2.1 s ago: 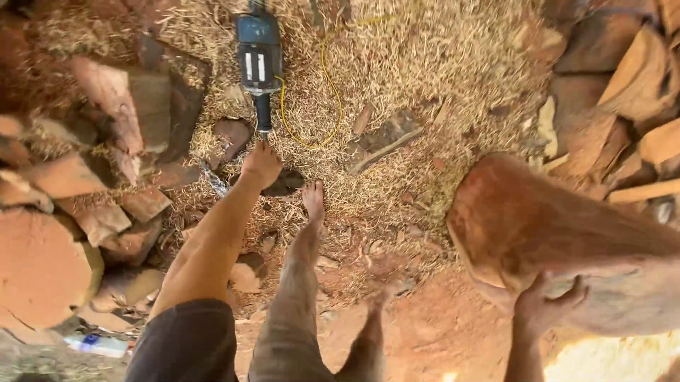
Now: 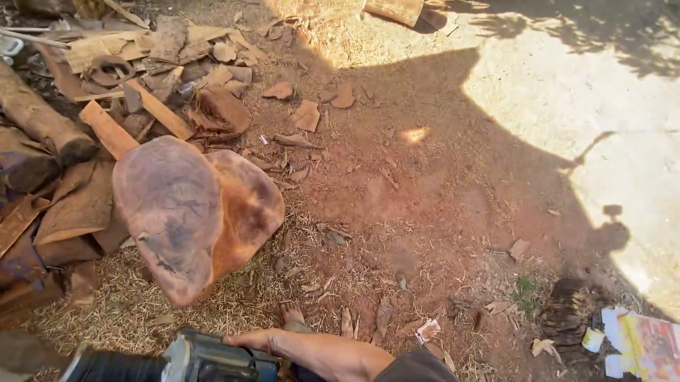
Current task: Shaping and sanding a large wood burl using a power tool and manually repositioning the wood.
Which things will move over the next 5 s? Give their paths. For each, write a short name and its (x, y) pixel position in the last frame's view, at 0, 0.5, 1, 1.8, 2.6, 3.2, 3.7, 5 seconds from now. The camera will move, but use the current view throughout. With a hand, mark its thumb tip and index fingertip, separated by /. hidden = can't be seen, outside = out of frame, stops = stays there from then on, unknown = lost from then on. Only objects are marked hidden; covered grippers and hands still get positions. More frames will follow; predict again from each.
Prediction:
blue and black power sander with long shaft and disc: (207, 361) (207, 324) (204, 356) (243, 365) (285, 277) (259, 304) (183, 298) (164, 287)
right hand: (216, 346)/(211, 360) (232, 322)/(221, 314) (238, 364)/(235, 359) outside/(292, 374) (306, 317)/(303, 304) (278, 335)/(290, 337) (165, 328)/(189, 315) (60, 334)/(81, 333)

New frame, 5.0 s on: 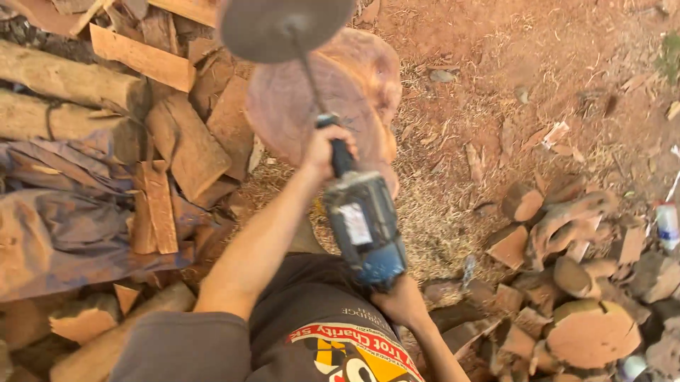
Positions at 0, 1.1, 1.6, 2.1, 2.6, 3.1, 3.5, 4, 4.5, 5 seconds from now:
blue and black power sander with long shaft and disc: (359, 212) (279, 275) (289, 302) (310, 353) (298, 333) (310, 351) (330, 346) (315, 356) (330, 354) (326, 342)
left hand: (345, 135)/(346, 139) (243, 209)/(249, 205) (274, 232)/(282, 224) (333, 294)/(338, 288) (312, 275)/(318, 267) (323, 300)/(333, 292) (369, 297)/(372, 293) (346, 307)/(348, 299) (373, 308)/(372, 304) (369, 301)/(366, 299)
right hand: (376, 297)/(379, 287) (322, 353)/(330, 333) (300, 377)/(315, 370) outside outside/(297, 378) outside outside outside outside outside/(286, 381)

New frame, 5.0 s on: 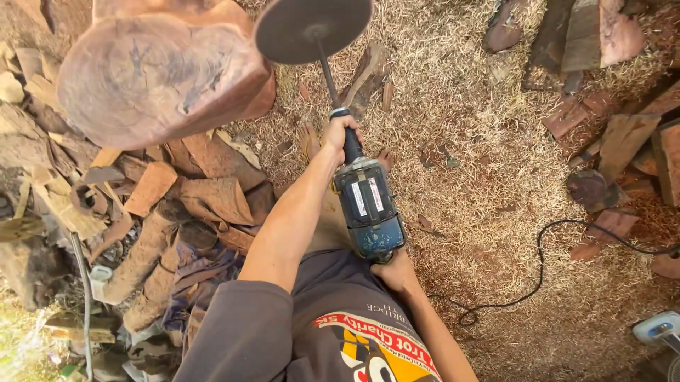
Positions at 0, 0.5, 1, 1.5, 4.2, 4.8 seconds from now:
blue and black power sander with long shaft and disc: (363, 195) (328, 170) (272, 155) (289, 173) (263, 156) (254, 167)
left hand: (357, 125)/(355, 126) (314, 92)/(313, 94) (232, 71)/(238, 77) (254, 90)/(258, 95) (193, 101)/(196, 102) (180, 119)/(185, 118)
right hand: (369, 270)/(377, 253) (340, 248)/(351, 227) (296, 234)/(315, 222) (302, 246)/(321, 243) (316, 206)/(328, 185) (321, 213)/(325, 197)

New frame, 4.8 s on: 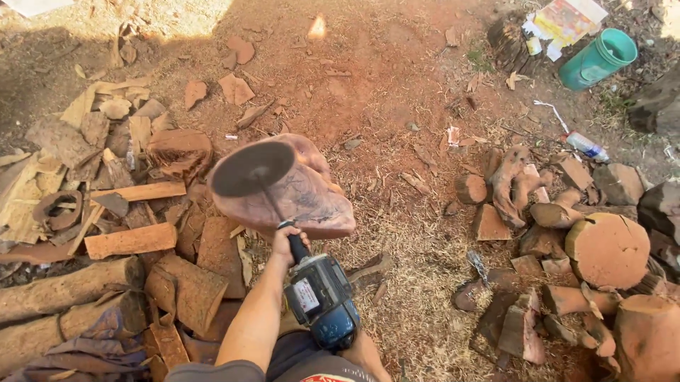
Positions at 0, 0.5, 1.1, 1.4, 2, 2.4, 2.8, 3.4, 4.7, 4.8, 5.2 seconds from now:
blue and black power sander with long shaft and disc: (317, 289) (345, 321) (278, 305) (331, 325) (300, 322) (306, 329) (350, 349) (301, 339) (327, 347) (342, 357) (387, 375)
left hand: (300, 232)/(301, 232) (352, 257)/(351, 259) (256, 249)/(256, 248) (334, 262)/(333, 263) (287, 260)/(287, 257) (294, 265)/(295, 262) (359, 283)/(357, 282) (277, 277)/(276, 273) (303, 286)/(305, 281) (323, 292)/(324, 286) (375, 304)/(376, 303)
right hand: (340, 355)/(345, 343) (330, 369)/(340, 350) (299, 361)/(312, 324) outside outside outside outside outside outside outside outside

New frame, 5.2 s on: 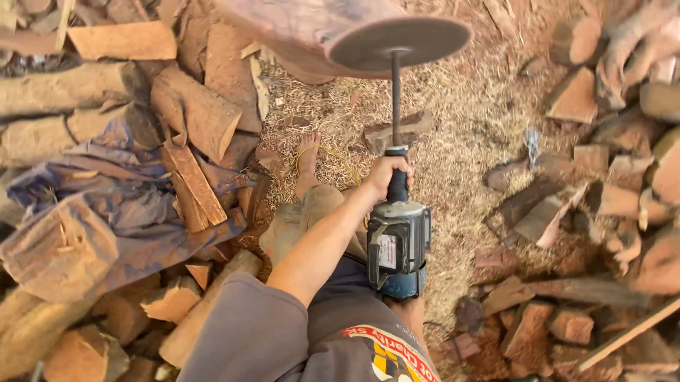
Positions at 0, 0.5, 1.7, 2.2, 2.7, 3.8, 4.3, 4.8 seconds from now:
blue and black power sander with long shaft and disc: (398, 238) (332, 195) (348, 114) (333, 60) (347, 14) (451, 30) (450, 21) (483, 11)
left hand: (407, 167)/(408, 165) (292, 138)/(292, 134) (293, 40)/(292, 39) (265, 6)/(266, 10) outside outside outside outside
right hand: (385, 296)/(396, 293) (371, 249)/(384, 237) (391, 176)/(400, 172) (388, 107)/(392, 103) (402, 85)/(410, 70) (511, 93)/(510, 94) (500, 89)/(504, 88) (505, 86)/(507, 93)

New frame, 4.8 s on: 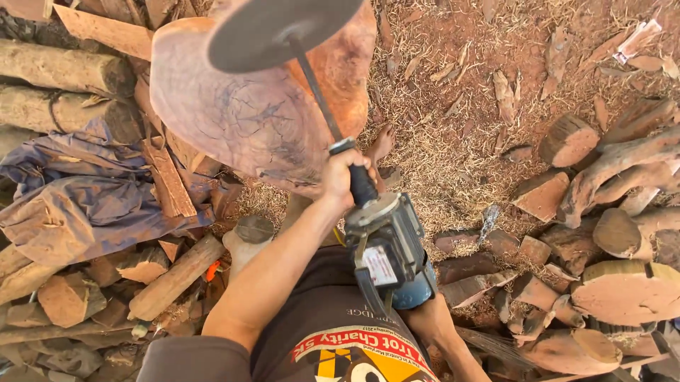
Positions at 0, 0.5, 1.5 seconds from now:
blue and black power sander with long shaft and disc: (386, 241) (295, 186) (350, 201)
left hand: (365, 159)/(359, 159) (257, 99)/(257, 101) (334, 117)/(331, 120)
right hand: (381, 307)/(393, 297) (335, 253)/(351, 248) (363, 282)/(366, 274)

